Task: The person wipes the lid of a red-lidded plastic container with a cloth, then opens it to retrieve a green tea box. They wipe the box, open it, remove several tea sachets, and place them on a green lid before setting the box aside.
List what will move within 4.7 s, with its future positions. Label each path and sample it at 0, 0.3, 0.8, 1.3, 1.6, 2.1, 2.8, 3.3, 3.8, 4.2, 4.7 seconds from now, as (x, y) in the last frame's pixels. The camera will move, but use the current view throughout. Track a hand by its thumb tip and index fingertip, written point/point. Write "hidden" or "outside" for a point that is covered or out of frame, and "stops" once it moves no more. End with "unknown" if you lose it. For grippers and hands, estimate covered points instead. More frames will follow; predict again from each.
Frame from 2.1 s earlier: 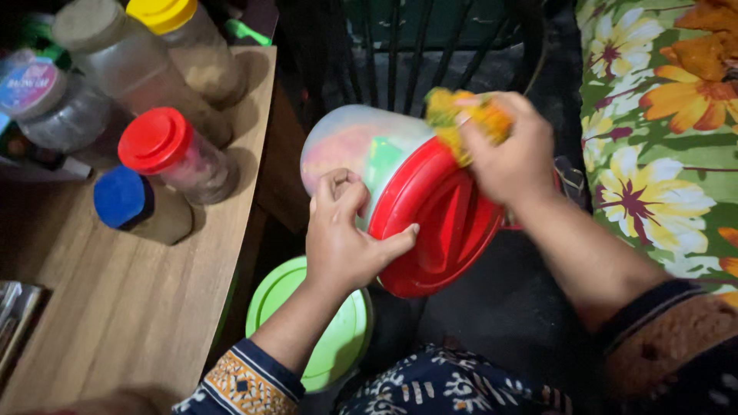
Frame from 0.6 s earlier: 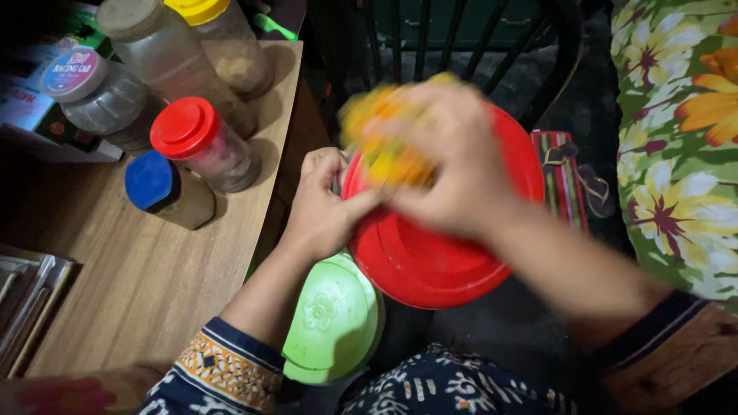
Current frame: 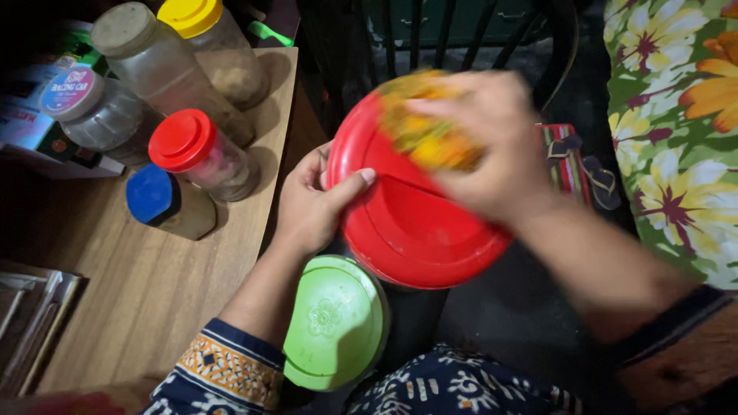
large round red lid: (424, 184) (412, 177) (412, 174) (420, 176) (393, 160) (379, 152) (416, 157) (396, 154) (398, 139) (399, 148) (414, 151)
large clear plastic container: hidden hidden hidden (406, 285) (401, 264) (407, 259) (415, 253) (401, 248) (394, 243) (394, 243) (401, 244)
yellow-orange patterned cloth: (427, 124) (444, 178) (437, 170) (400, 200) (485, 174) (456, 190) (521, 95) (479, 109) (319, 188) (330, 298) (337, 302)
left hand: (367, 175)/(356, 148) (352, 165)/(329, 170) (345, 161)/(321, 172) (353, 160)/(327, 170) (324, 151)/(303, 172) (305, 152)/(294, 174) (341, 182)/(333, 195) (329, 159)/(331, 146) (315, 199)/(299, 152) (325, 279)/(303, 266) (313, 154)/(316, 144)
right hand: (428, 166)/(424, 116) (440, 206)/(430, 158) (432, 213)/(418, 162) (422, 241)/(383, 201) (473, 187)/(468, 169) (455, 218)/(448, 196) (489, 125)/(495, 110) (458, 140)/(485, 93) (353, 236)/(329, 159) (405, 128)/(408, 100) (444, 95)/(475, 76)

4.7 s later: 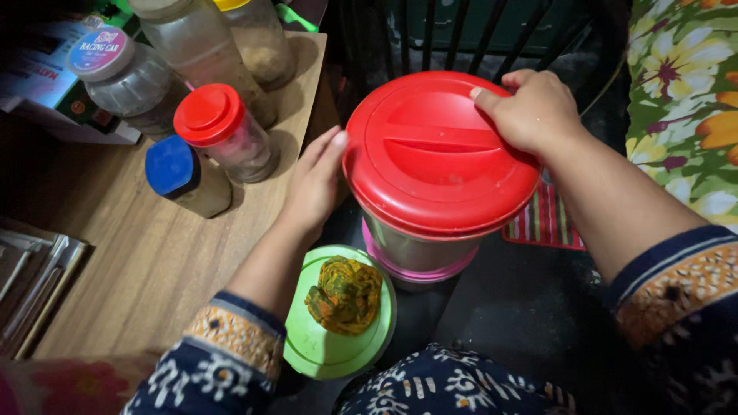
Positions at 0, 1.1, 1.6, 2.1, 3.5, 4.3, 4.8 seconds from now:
large round red lid: (442, 148) (450, 154) (468, 177) (470, 195) (453, 190) (509, 62) outside
large clear plastic container: (424, 240) (428, 246) (416, 257) hidden hidden (401, 198) (436, 137)
left hand: (339, 140)/(341, 131) (373, 133)/(365, 115) (353, 133)/(354, 152) (387, 122)/(407, 106) (382, 113)/(414, 125) (356, 96)/(377, 91) (348, 109)/(365, 107)
right hand: (478, 94)/(510, 78) (478, 100)/(493, 108) (489, 112)/(503, 104) (450, 115)/(479, 97) (446, 110)/(460, 94) outside outside

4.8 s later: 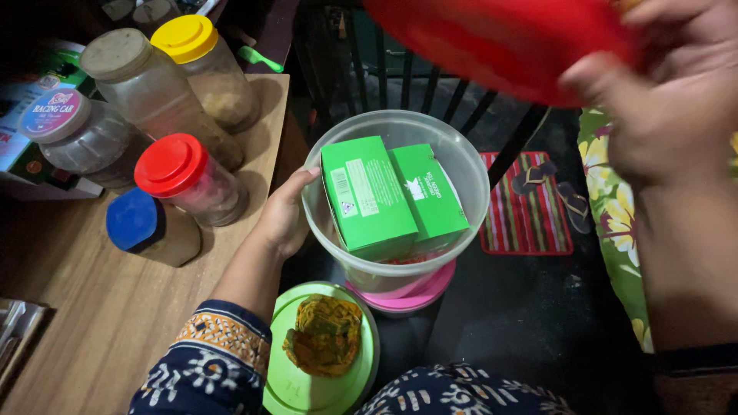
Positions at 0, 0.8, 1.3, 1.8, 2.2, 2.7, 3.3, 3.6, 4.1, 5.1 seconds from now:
large round red lid: (502, 35) (298, 167) (242, 245) (194, 310) (203, 314) (188, 312) (173, 327) stops
large clear plastic container: (395, 202) (376, 210) stops
green tea box: (367, 196) (367, 196) (367, 196) (367, 196) (367, 196) (367, 196) (346, 197) (352, 197) (344, 193) (348, 188)
left hand: (313, 171)/(331, 164) (230, 221)/(244, 204) (186, 311)/(206, 289) (166, 382)/(175, 360) (185, 367)/(189, 358) (158, 374)/(159, 375) (209, 325)/(153, 315) (256, 275)/(214, 244) (307, 227)/(292, 185) (295, 225)/(281, 179)
right hand: (579, 77)/(618, 44) (383, 236)/(368, 235) (310, 237)/(304, 178) (269, 263)/(246, 227) (276, 261)/(256, 228) (304, 233)/(294, 201) (360, 226)/(362, 176) (371, 232)/(382, 175) (343, 260)/(380, 160) (338, 235)/(384, 144)

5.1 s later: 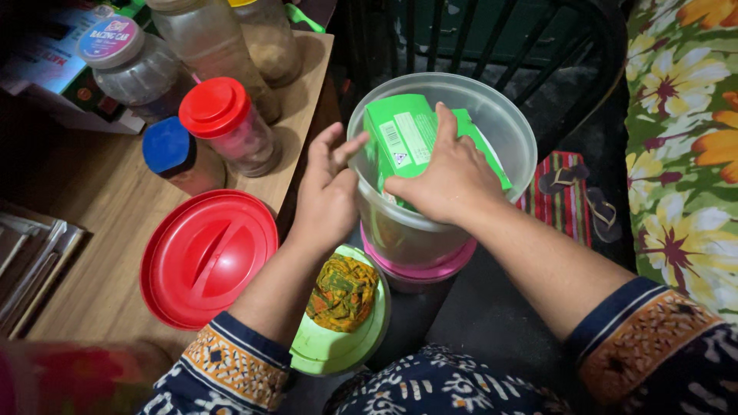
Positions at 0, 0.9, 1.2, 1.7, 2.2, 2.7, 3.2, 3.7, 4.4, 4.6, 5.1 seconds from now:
yellow-orange patterned cloth: (341, 293) (341, 293) (341, 293) (341, 293) (358, 271) (364, 291) (440, 327) (472, 326) (512, 322) (525, 362) (569, 325)
green tea box: (404, 144) (395, 109) (309, 205) (272, 275) (286, 289) (293, 291) (330, 315) (413, 330) (461, 349) (447, 320) (452, 322)
left hand: (350, 173)/(340, 126) (292, 176)/(300, 143) (220, 243)/(296, 202) (186, 281)/(260, 242) (209, 284)/(279, 265) (223, 275)/(286, 258) (264, 283)/(329, 275) (361, 300)/(421, 295) (428, 306)/(467, 304) (409, 297)/(452, 297) (408, 298)/(446, 298)
right hand: (391, 188)/(451, 102) (445, 148)/(497, 24) (347, 271)/(377, 110) (327, 262)/(350, 213) (352, 347)/(327, 299) (373, 301)/(369, 286) (453, 282)/(441, 283) (483, 322)/(482, 284) (525, 362)/(522, 334) (529, 395)/(536, 380) (576, 350)/(582, 320)

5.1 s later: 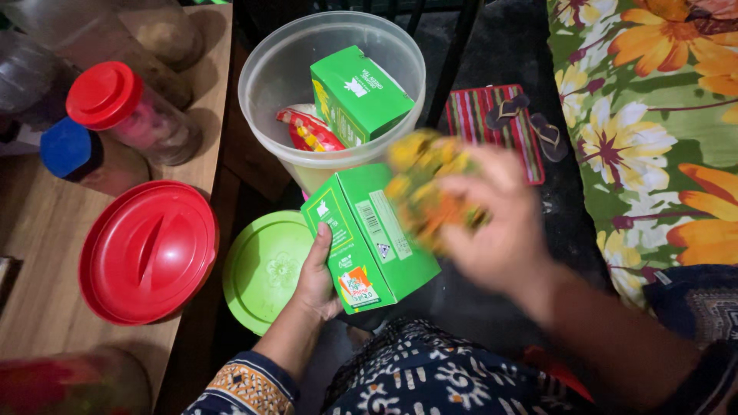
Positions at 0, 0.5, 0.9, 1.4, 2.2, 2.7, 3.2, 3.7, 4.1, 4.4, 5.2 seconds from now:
yellow-orange patterned cloth: (432, 190) (431, 224) (428, 201) (455, 200) (466, 198) (502, 194) (424, 194) (399, 239) (455, 170) (401, 233) (423, 211)
green tea box: (369, 239) (372, 240) (374, 243) (373, 244) (418, 226) (416, 226) (418, 247) (432, 212) (425, 233) (427, 213) (413, 238)
left hand: (321, 223)/(365, 221) (326, 225)/(371, 224) (326, 228)/(370, 225) (326, 230)/(369, 229) (377, 244)/(361, 232) (386, 252)/(389, 244) (389, 266)/(392, 252) (385, 256)/(390, 242) (389, 264)/(392, 246) (382, 261)/(389, 240) (380, 264)/(381, 242)
right hand: (449, 215)/(442, 183) (437, 254)/(432, 221) (434, 240)/(394, 227) (474, 216)/(445, 183) (446, 210)/(460, 183) (499, 183)/(518, 165) (434, 227)/(419, 197) (410, 267)/(382, 244) (460, 200)/(447, 165) (426, 265)/(390, 240) (429, 260)/(395, 256)

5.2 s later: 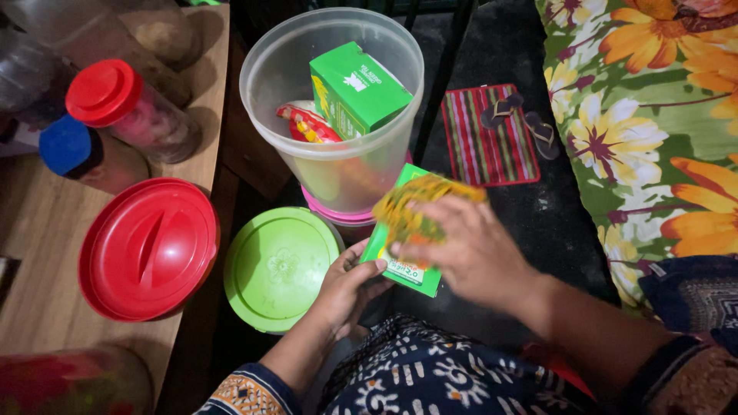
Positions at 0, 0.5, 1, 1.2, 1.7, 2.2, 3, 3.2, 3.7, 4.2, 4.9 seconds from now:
yellow-orange patterned cloth: (421, 207) (504, 139) (401, 212) (460, 168) (409, 212) (511, 183) (474, 207) (479, 196) (486, 198) (472, 200) (468, 183)
green tea box: (413, 236) (416, 225) (407, 227) (416, 230) (413, 237) (438, 236) (415, 210) (418, 209) (422, 210) (419, 220) (414, 230)
left hand: (380, 262)/(381, 241) (382, 262)/(376, 237) (409, 274)/(363, 220) (418, 284)/(364, 221) (419, 284)/(372, 220) (390, 267)/(376, 225) (379, 253)/(377, 226) (386, 253)/(377, 224) (400, 248)/(354, 207) (383, 235)/(404, 226) (352, 211)/(372, 222)
right hand: (429, 257)/(395, 254) (507, 178)/(477, 150) (416, 245)/(395, 223) (459, 184)/(454, 164) (422, 244)/(395, 228) (521, 165)/(519, 150) (480, 197)/(457, 181) (452, 223)/(466, 180) (451, 220)/(471, 182) (457, 223)/(436, 191) (448, 241)/(461, 172)

